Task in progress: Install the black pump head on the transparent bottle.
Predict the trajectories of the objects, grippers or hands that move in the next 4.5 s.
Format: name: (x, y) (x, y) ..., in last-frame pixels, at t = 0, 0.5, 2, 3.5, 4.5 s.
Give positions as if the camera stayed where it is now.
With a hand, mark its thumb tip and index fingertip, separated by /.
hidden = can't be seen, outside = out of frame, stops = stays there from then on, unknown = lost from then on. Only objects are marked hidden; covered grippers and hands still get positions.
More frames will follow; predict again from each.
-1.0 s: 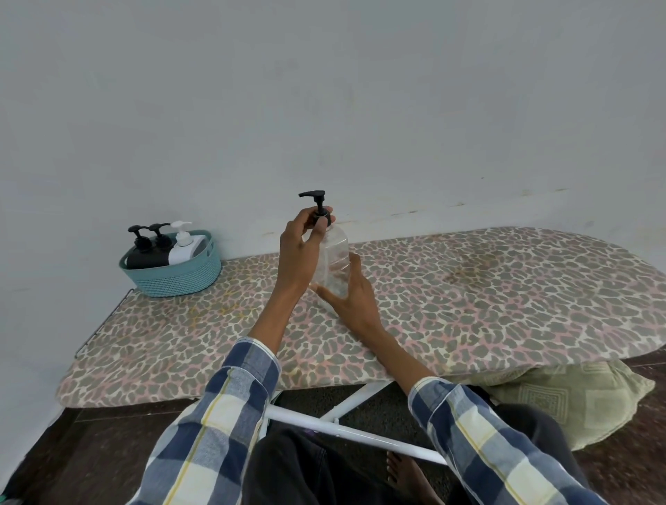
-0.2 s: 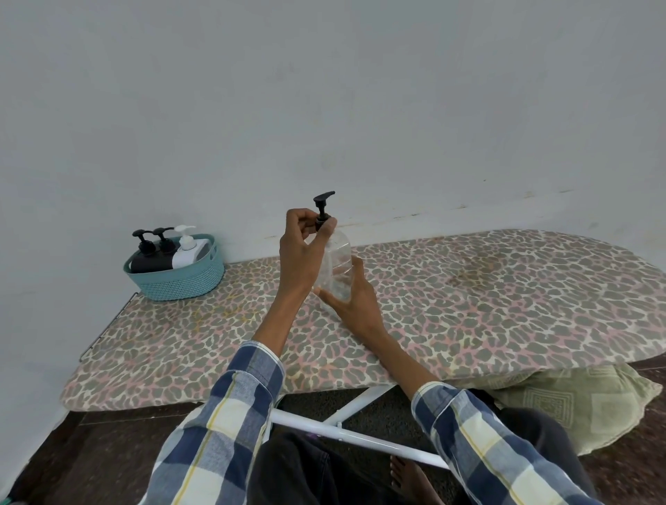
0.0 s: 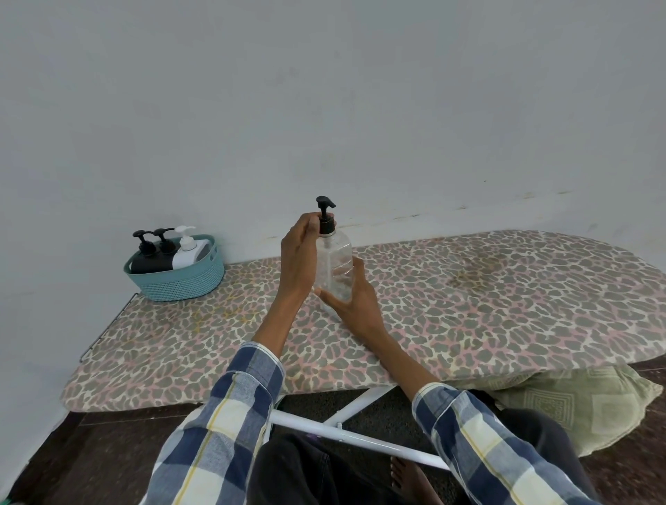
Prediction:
transparent plastic bottle: (334, 271) (334, 271) (356, 280) (360, 285) (344, 277)
black pump head: (326, 212) (321, 212) (355, 214) (347, 212) (333, 214)
left hand: (318, 218)/(332, 220) (332, 219)/(329, 219) (386, 271)/(359, 236) (381, 274)/(366, 269) (358, 273)/(330, 259)
right hand: (315, 288)/(341, 259) (315, 288)/(342, 259) (326, 233)/(336, 254) (332, 239)/(339, 252) (327, 265)/(340, 231)

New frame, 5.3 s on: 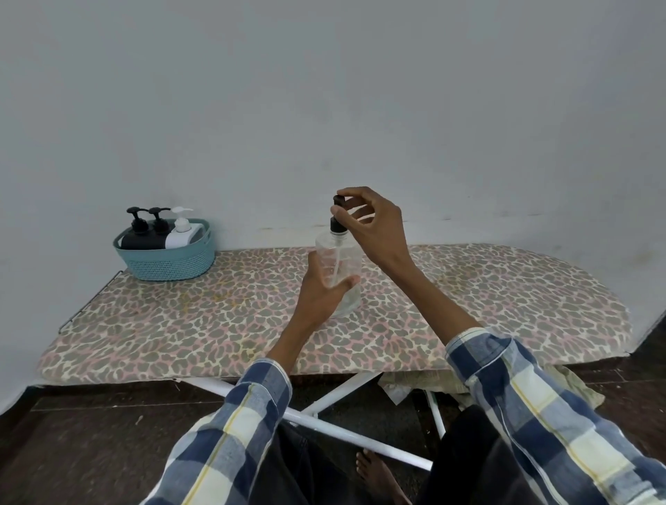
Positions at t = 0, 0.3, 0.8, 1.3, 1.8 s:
transparent plastic bottle: (339, 271) (351, 267) (448, 227) (480, 216) (475, 219)
black pump head: (339, 212) (362, 209) (462, 175) (496, 168) (486, 173)
left hand: (359, 273)/(332, 251) (362, 279)/(342, 253) (426, 247)/(423, 221) (453, 230)/(459, 209) (451, 235)/(455, 214)
right hand: (334, 208)/(341, 194) (333, 256)/(359, 228) (430, 212)/(469, 192) (464, 200)/(503, 185) (459, 208)/(496, 189)

